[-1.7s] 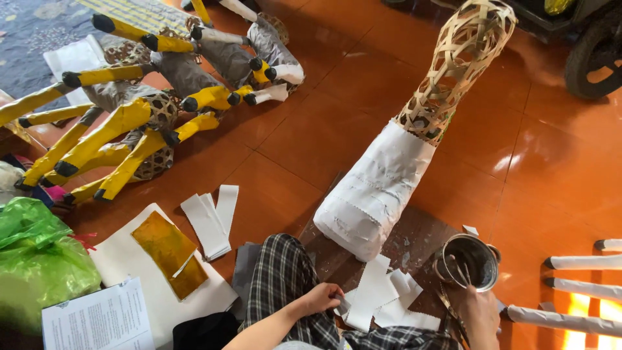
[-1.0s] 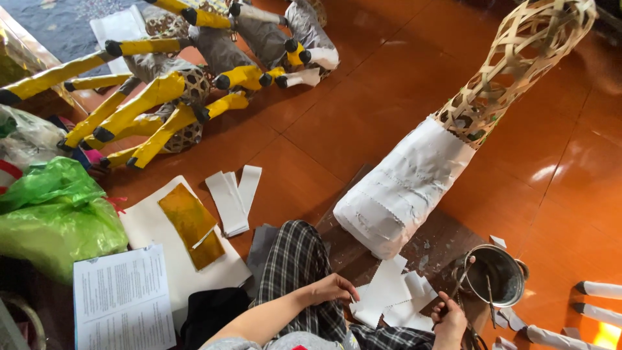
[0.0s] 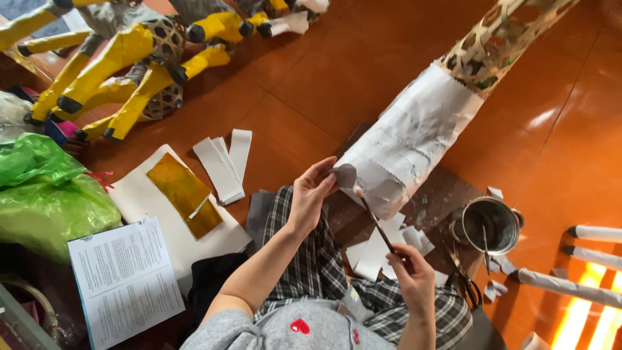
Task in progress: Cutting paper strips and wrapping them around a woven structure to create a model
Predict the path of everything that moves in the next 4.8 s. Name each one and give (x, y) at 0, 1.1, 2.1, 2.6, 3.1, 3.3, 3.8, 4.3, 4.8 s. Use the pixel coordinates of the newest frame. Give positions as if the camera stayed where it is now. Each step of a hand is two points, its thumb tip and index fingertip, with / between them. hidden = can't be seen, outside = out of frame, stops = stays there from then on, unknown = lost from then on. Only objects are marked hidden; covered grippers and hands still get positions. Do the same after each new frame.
thin glue stick brush: (378, 226) (376, 217) (375, 215) (376, 211) (375, 216) (370, 221) (383, 218) (482, 244) (478, 237)
small grey-white paper scrap: (345, 176) (351, 184) (349, 180) (352, 184) (350, 181) (354, 182) (361, 197) (373, 229) (381, 235)
left hand: (333, 175)/(334, 158) (346, 188)/(354, 176) (344, 184)/(353, 171) (347, 188)/(355, 174) (345, 184)/(353, 173) (344, 183)/(354, 174) (355, 201)/(366, 186) (366, 227)/(378, 220) (373, 238)/(383, 224)
right hand: (391, 257)/(391, 246) (390, 248)/(389, 236) (392, 248)/(389, 236) (394, 247)/(391, 237) (395, 252)/(392, 241) (387, 253)/(384, 243) (398, 254)/(397, 241) (477, 272)/(477, 265) (470, 245)/(484, 237)

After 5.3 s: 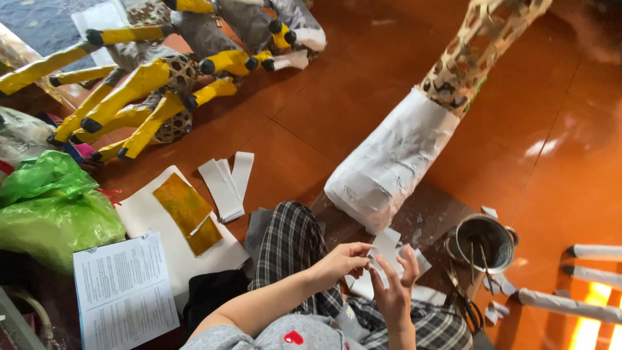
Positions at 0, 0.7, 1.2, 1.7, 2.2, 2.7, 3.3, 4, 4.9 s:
small grey-white paper scrap: (374, 259) (390, 249) (392, 221) hidden hidden hidden hidden hidden hidden
left hand: (367, 262)/(381, 252) (361, 233)/(363, 210) (388, 219)/(404, 185) (385, 210)/(407, 182) (387, 205)/(406, 179) (393, 211)/(409, 182) (385, 213)/(406, 184) (385, 219)/(406, 185) (399, 213)/(408, 173)
right hand: (372, 270)/(377, 260) (396, 251)/(395, 250) (395, 213)/(395, 214) (393, 204)/(394, 202) (394, 206)/(403, 197) (409, 215)/(410, 194) (399, 225)/(402, 203) (393, 227)/(396, 203) (418, 232)/(419, 223)

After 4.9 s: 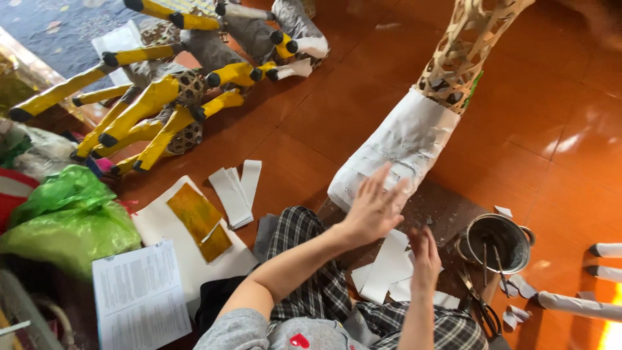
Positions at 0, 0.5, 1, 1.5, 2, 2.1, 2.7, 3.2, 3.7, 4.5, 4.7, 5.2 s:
woven bamboo animal model partly covered in white paper: (430, 109) (430, 109) (439, 109) (427, 165) (459, 151) (458, 148) (454, 151) (456, 130) stops
left hand: (401, 219)/(407, 179) (444, 110)/(457, 72) (477, 86)/(455, 84) (460, 122)/(443, 124) (379, 136)/(388, 113) (365, 182)/(380, 168) (374, 209)/(377, 194) (382, 197)/(383, 185) (359, 250)/(361, 248) (369, 265)/(370, 268) (368, 265)/(368, 272) (370, 288)/(370, 279)
right hand: (423, 238)/(425, 228) (501, 331)/(485, 309) (494, 313)/(477, 300) (451, 221)/(483, 196) (425, 213)/(441, 203) (426, 206)/(441, 199) (411, 220)/(431, 209) (428, 206)/(444, 199) (369, 294)/(379, 272) (365, 298)/(378, 291) (373, 294)/(376, 295) (360, 282)/(358, 289)

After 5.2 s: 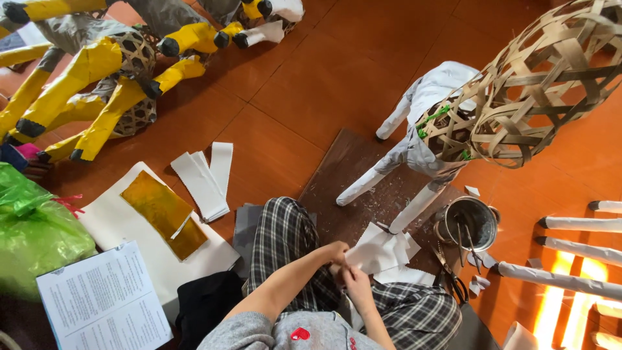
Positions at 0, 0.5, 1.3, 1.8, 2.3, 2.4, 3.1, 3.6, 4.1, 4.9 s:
thin glue stick brush: (460, 245) (460, 245) (462, 238) (453, 243) (442, 239) (456, 237) (376, 211) (353, 271) (384, 258) (381, 227)
long white paper strip: hidden (345, 270) (356, 223) (353, 221) (356, 227) (355, 226) (359, 222) (357, 224) (358, 225) (362, 223)
white paper strip: (367, 253) (382, 248) (371, 265) stops
left hand: (350, 268)/(349, 258) (350, 268)/(353, 256) (334, 242)/(333, 244) (335, 239)/(334, 239) (340, 245)/(342, 239) (339, 242)/(338, 238) (348, 241)/(341, 239) (341, 244)/(338, 246) (347, 246)/(343, 247) (345, 254)/(346, 253)
right hand: (344, 267)/(342, 274) (387, 248)/(387, 239) (468, 260)/(464, 253) (448, 262)/(453, 260) (437, 255)/(429, 249) (444, 259)/(439, 253) (376, 241)/(377, 225) (357, 306)/(355, 292) (384, 291)/(383, 278) (378, 248)/(384, 232)

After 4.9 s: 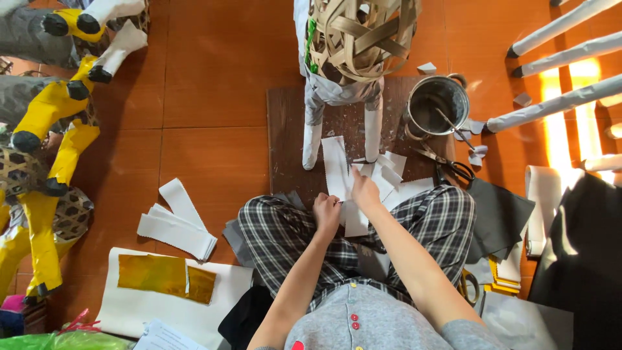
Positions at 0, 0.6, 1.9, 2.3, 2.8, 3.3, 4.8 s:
thin glue stick brush: (348, 165) (365, 185) (423, 127) (420, 133) (424, 131) (430, 132) (430, 128)
long white paper strip: (335, 167) (336, 166) (330, 175) (330, 175) (330, 176) (327, 176) (322, 173)
left hand: (337, 205)/(338, 204) (342, 200)/(340, 200) (340, 200)/(343, 199) (341, 200)/(344, 200) (340, 200)/(345, 202) (343, 198)/(344, 200) (335, 179)/(331, 183)
right hand: (357, 186)/(354, 167) (374, 201)/(369, 185) (419, 160)/(431, 143) (422, 157)/(428, 145) (428, 153)/(430, 142) (424, 166)/(448, 155) (343, 214)/(343, 217)

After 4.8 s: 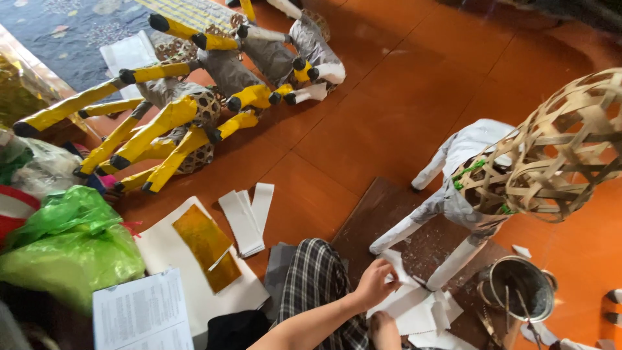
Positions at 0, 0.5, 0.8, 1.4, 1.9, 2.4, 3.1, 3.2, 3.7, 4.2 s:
long white paper strip: (394, 269) (406, 307) (434, 306) (434, 213) (442, 210) (442, 210) (448, 210) (447, 211) (450, 214) (464, 215)
left hand: (401, 282)/(396, 282) (415, 291)/(415, 287) (432, 303)/(439, 299) (405, 191)/(406, 192) (431, 168)/(434, 171) (440, 165)/(440, 170) (434, 175)/(431, 163) (434, 175)/(430, 163) (430, 174)/(437, 170) (455, 172)/(456, 164)
right hand: (372, 320)/(370, 323) (406, 313)/(426, 301) (413, 310)/(419, 291) (497, 246)/(503, 239) (509, 209)/(500, 209) (506, 210)/(500, 207) (485, 205)/(486, 197) (485, 202)/(487, 193) (503, 238)/(507, 220) (500, 243)/(522, 208)

